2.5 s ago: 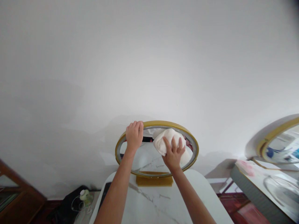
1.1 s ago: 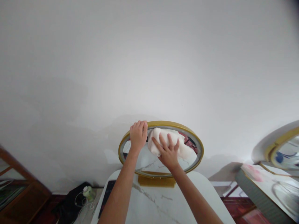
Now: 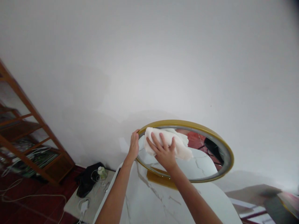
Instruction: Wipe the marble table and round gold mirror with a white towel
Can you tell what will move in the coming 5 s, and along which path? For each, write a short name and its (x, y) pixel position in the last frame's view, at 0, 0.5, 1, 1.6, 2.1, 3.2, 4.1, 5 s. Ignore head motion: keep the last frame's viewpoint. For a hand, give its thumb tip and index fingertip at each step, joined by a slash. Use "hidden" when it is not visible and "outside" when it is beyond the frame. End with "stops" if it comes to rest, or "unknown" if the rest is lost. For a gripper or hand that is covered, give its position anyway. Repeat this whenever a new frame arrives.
white towel: (164, 142) (163, 141) (160, 145) (157, 154) (156, 154) (157, 172) (156, 170) (151, 157)
left hand: (136, 135)/(139, 130) (135, 135)/(139, 131) (136, 135)/(140, 131) (136, 135)/(139, 130) (136, 137)/(138, 132) (133, 157)/(135, 153) (137, 165)/(136, 158) (137, 159)/(137, 156)
right hand: (157, 149)/(147, 141) (153, 147)/(145, 139) (152, 150)/(144, 143) (146, 159)/(140, 153) (146, 159)/(140, 153) (147, 177)/(143, 173) (149, 177)/(142, 170) (139, 165)/(135, 157)

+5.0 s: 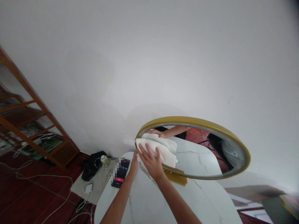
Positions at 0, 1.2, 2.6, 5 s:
white towel: (155, 152) (156, 159) (170, 181) (205, 178)
left hand: (140, 152)/(140, 149) (139, 152)/(139, 149) (149, 164)/(149, 160) (152, 175)/(155, 174)
right hand: (142, 159)/(138, 152) (145, 164)/(140, 158) (177, 180)/(180, 181) (215, 178)/(223, 184)

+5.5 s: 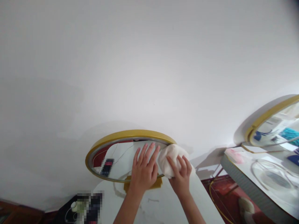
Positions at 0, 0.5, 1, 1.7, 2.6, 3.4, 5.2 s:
white towel: (174, 160) (180, 165) (179, 166) (178, 163) (178, 171) (176, 177) (157, 184)
left hand: (155, 161)/(159, 148) (159, 147)/(164, 134) (161, 147)/(165, 135) (161, 147)/(164, 135) (159, 148)/(164, 134) (157, 175)/(158, 174) (140, 183)/(140, 183)
right hand: (171, 167)/(169, 158) (178, 172)/(170, 164) (179, 173)/(175, 164) (177, 168)/(173, 161) (179, 179)/(168, 167) (178, 184)/(167, 172) (160, 192)/(147, 182)

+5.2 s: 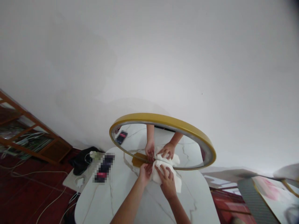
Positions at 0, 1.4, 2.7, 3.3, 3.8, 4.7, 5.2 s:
white towel: (166, 174) (137, 163) (130, 160) (124, 155) (132, 177) outside (150, 218)
left hand: (148, 165)/(148, 164) (123, 154)/(124, 149) (118, 154)/(122, 151) (114, 150)/(118, 146) (126, 166)/(130, 164) (137, 207)/(141, 208) (135, 205)/(137, 196)
right hand: (167, 182)/(157, 168) (136, 167)/(126, 158) (128, 163)/(119, 155) (123, 159)/(115, 150) (138, 186)/(132, 166) (159, 217)/(156, 209) (168, 201)/(164, 200)

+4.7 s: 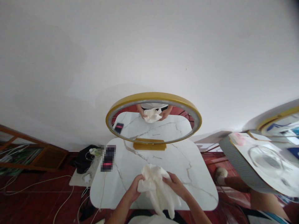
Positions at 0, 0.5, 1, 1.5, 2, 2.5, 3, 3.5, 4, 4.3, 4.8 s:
white towel: (157, 187) (157, 181) (162, 171) (154, 176) (154, 172) (157, 176) (158, 174) (151, 179) (151, 179) (150, 172) (149, 174)
left hand: (145, 177)/(148, 177) (143, 176)/(144, 169) (139, 169)/(143, 167) (151, 214)/(154, 186) (147, 188)/(152, 177) (168, 212)/(168, 197) (150, 190)/(148, 171) (144, 192)/(142, 178) (149, 187)/(149, 172) (148, 179)/(148, 165) unknown
right hand: (164, 178)/(161, 174) (170, 165)/(166, 166) (173, 182)/(166, 177) (168, 210)/(158, 183) (163, 180)/(159, 178) (177, 174)/(171, 167) (165, 175)/(165, 175) (162, 177)/(163, 168) (154, 189)/(154, 172) (153, 181)/(154, 166) unknown

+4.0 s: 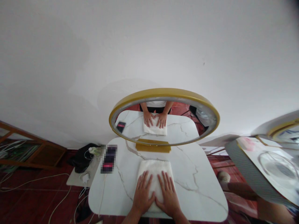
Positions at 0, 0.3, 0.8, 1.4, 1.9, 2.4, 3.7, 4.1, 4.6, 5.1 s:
white towel: (155, 184) (154, 175) (153, 178) (152, 182) (152, 189) (154, 188) (152, 168) (151, 173) (140, 191) (134, 168)
left hand: (152, 192)/(153, 176) (152, 183)/(152, 168) unknown
right hand: (158, 195)/(159, 176) (157, 186)/(158, 169) unknown

